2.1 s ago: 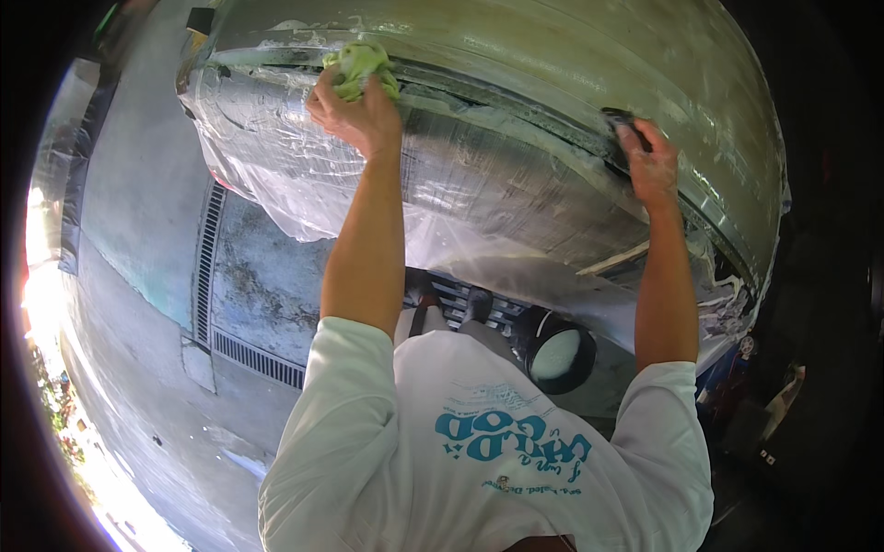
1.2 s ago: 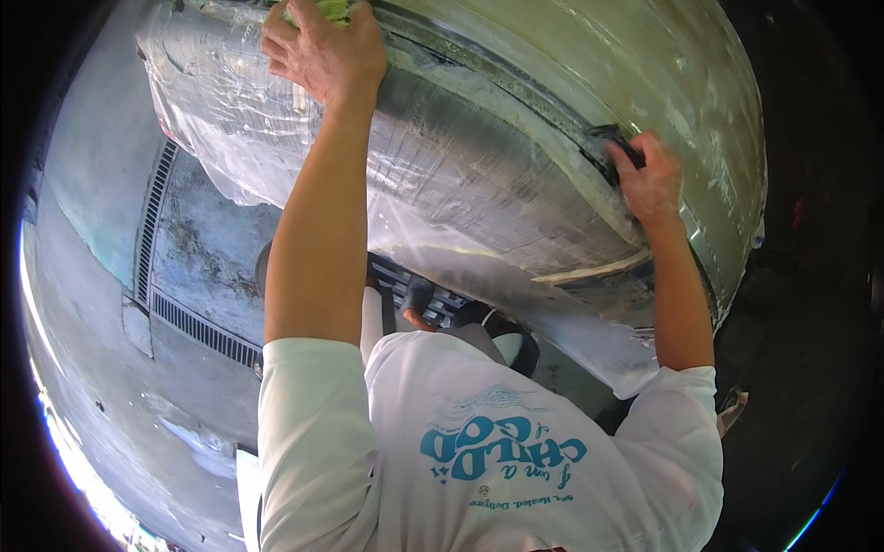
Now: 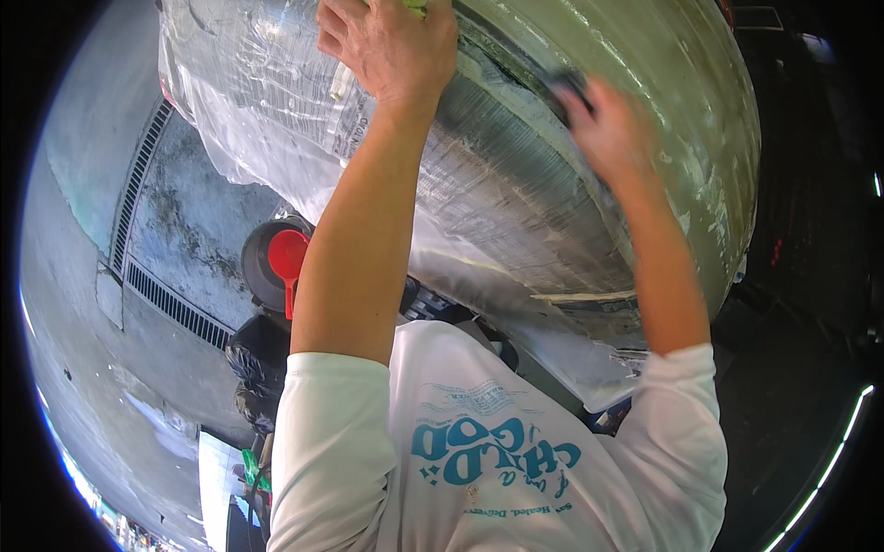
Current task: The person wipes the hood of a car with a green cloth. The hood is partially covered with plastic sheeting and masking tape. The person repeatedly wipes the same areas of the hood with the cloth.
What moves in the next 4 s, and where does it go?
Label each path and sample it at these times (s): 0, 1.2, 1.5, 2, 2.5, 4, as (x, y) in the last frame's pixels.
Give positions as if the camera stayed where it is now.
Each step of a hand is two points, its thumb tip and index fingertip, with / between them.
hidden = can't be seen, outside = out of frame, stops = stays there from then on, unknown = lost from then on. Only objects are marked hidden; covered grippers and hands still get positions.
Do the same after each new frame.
green cloth: (414, 6) outside outside outside outside outside
dark sandpaper piece: (569, 88) outside (688, 149) (634, 230) (584, 256) (476, 299)
left hand: (425, 2)/outside outside (433, 1)/outside outside (567, 214)/(561, 230) (464, 284)/(466, 259)
right hand: (553, 93)/(588, 109) (469, 4)/(511, 7) (701, 121)/(680, 120) (629, 229)/(635, 210) (599, 245)/(595, 224) (470, 338)/(498, 305)

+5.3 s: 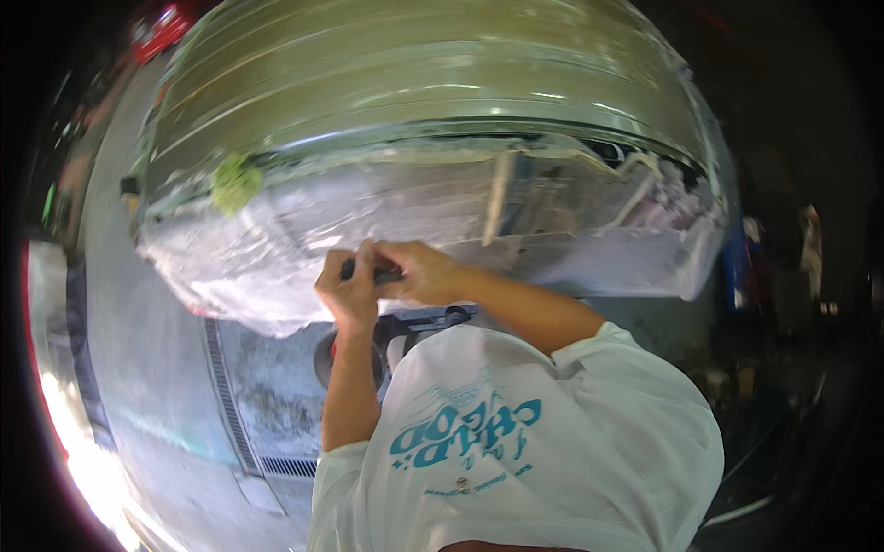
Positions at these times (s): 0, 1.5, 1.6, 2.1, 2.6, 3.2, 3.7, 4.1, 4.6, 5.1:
green cloth: (236, 182) (238, 165) (237, 164) (241, 166) stops
dark sandpaper piece: (373, 273) (418, 103) (417, 113) (364, 129) (336, 134) (348, 132) (374, 123) (345, 126) (289, 142) (377, 125)
left hand: (365, 243)/(361, 263) (251, 158)/(226, 161) (251, 158)/(226, 160) (248, 158)/(222, 163) (243, 164)/(220, 163) (243, 164)/(218, 169) (236, 169)/(214, 170) (241, 163)/(216, 165) (247, 159)/(222, 167) (247, 161)/(223, 168)
right hand: (375, 290)/(359, 260) (410, 117)/(416, 95) (412, 124)/(411, 108) (373, 131)/(372, 122) (338, 135)/(347, 126) (353, 135)/(361, 126) (373, 131)/(386, 121) (354, 134)/(367, 121) (295, 139)/(308, 128) (371, 132)/(382, 124)

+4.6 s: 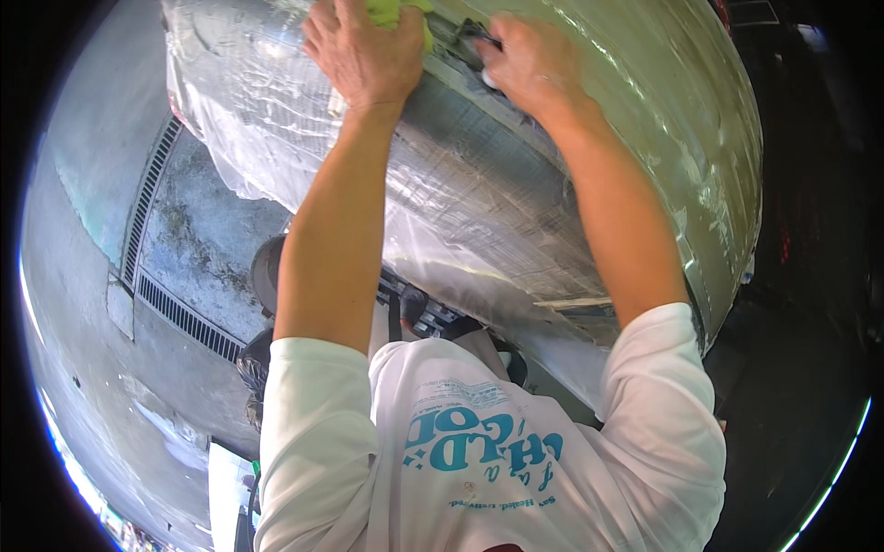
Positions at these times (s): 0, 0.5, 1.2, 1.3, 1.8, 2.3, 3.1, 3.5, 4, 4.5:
green cloth: (389, 14) (390, 16) (419, 44) (412, 42) (420, 43) (382, 17) (402, 31) hidden hidden hidden
dark sandpaper piece: (474, 40) (584, 134) (497, 57) (497, 52) (523, 71) (628, 178) (504, 61) (491, 45) (537, 74) (606, 157)
left hand: (408, 7)/outside (404, 9)/outside (395, 6)/outside (385, 5)/outside (397, 10)/outside (396, 10)/outside (395, 8)/outside (399, 7)/outside (406, 3)/outside (412, 1)/outside
right hand: (486, 46)/(513, 51) (571, 133)/(588, 138) (498, 60)/(515, 54) (503, 64)/(524, 62) (514, 78)/(537, 78) (615, 175)/(634, 179) (505, 73)/(526, 75) (482, 48)/(511, 56) (520, 74)/(551, 84) (599, 150)/(606, 137)

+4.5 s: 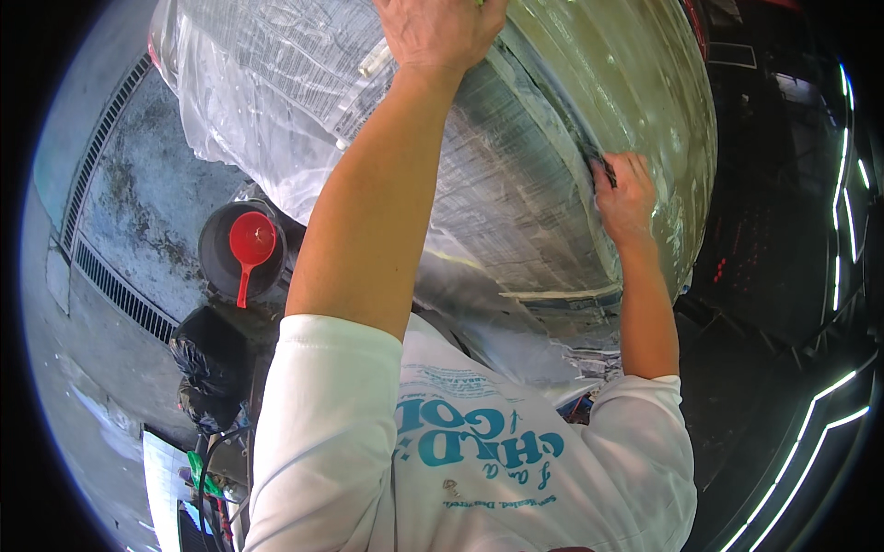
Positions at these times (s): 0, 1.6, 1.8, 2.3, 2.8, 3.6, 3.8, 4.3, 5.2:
green cloth: hidden outside outside outside outside (479, 14) outside outside outside
dark sandpaper piece: (604, 171) (584, 153) (502, 26) (529, 58) (516, 33) (545, 78) (550, 82) outside outside
left hand: outside (490, 9)/outside outside outside outside (469, 46)/outside outside outside outside
right hand: (598, 164)/(608, 154) (577, 137)/(586, 131) (517, 35)/(523, 27) (533, 65)/(551, 72) (523, 50)/(540, 59) (534, 71)/(552, 75) (537, 75)/(555, 78) outside outside

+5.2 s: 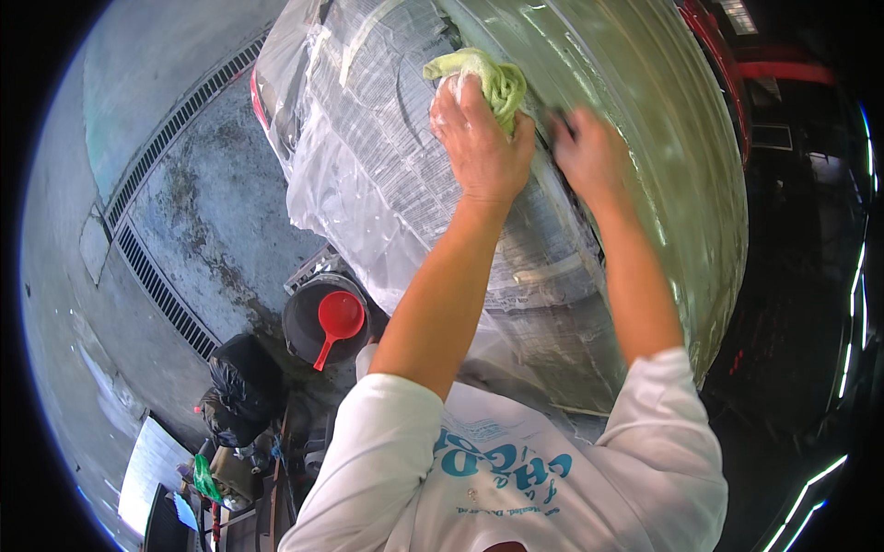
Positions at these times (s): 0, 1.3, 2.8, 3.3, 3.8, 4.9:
dark sandpaper piece: (557, 124) (544, 107) (491, 35) (473, 12) (481, 20) outside
right hand: (550, 121)/(569, 130) (542, 107)/(561, 113) (479, 26)/(501, 31) (475, 15)/(488, 11) (477, 14)/(488, 18) outside

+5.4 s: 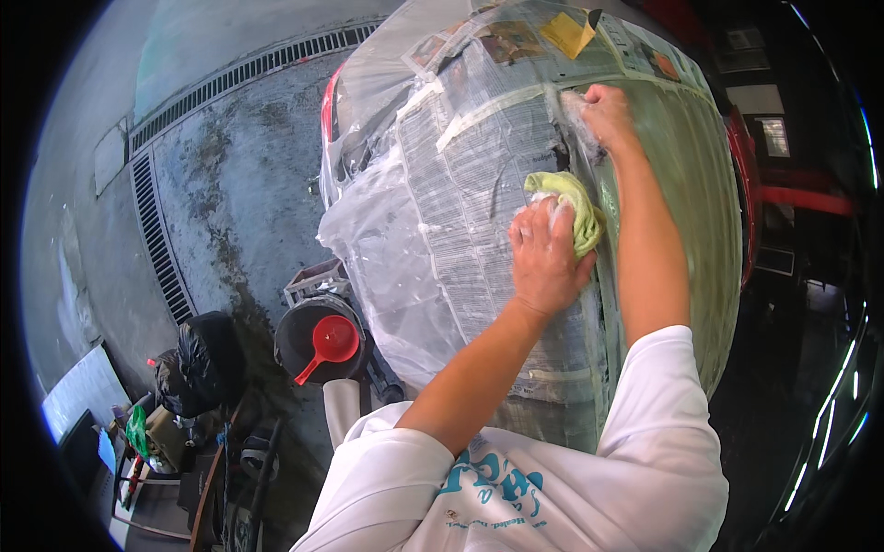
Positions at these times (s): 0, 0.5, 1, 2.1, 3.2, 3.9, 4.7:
dark sandpaper piece: (579, 119) (574, 104) (582, 137) (569, 109) (621, 349) (602, 267) (589, 190)
right hand: (564, 96)/(581, 104) (572, 100)/(583, 102) (569, 113)/(585, 121) (571, 115)/(586, 122) (616, 331)/(626, 345) (600, 259)/(611, 263) (592, 200)/(601, 203)

